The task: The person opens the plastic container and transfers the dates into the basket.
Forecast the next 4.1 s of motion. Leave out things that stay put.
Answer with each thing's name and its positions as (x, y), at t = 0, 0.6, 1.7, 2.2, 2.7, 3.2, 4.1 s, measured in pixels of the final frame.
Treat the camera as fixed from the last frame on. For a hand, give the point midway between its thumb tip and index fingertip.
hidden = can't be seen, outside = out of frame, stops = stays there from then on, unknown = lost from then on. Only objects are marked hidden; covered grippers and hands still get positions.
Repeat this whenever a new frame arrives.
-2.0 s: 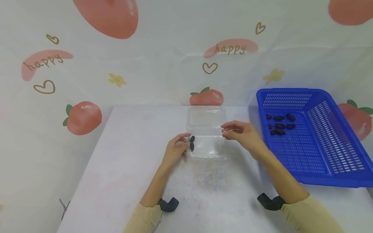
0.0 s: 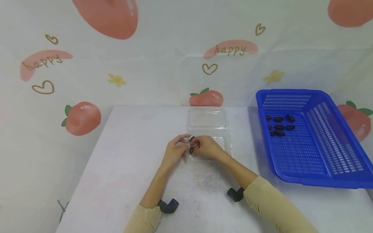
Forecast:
dark date: (191, 151) (192, 149) (202, 141) (213, 134) (233, 130) (258, 125) (290, 127)
right hand: (191, 151) (191, 151) (202, 142) (214, 135) (234, 130) (261, 126) (291, 126)

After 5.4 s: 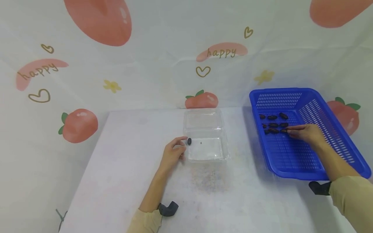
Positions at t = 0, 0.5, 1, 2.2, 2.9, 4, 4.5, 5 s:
right hand: (289, 130) (296, 128) (292, 119) (227, 123) (194, 134) (189, 143) (186, 144) (188, 146)

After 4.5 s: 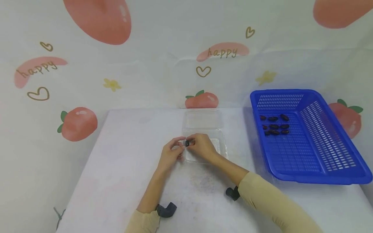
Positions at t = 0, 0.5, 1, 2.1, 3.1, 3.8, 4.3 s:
dark date: (187, 143) (189, 145) (196, 142) (241, 129) (267, 133) (269, 139) (270, 140)
right hand: (186, 144) (187, 146) (194, 144) (241, 129) (270, 131) (270, 138) (271, 139)

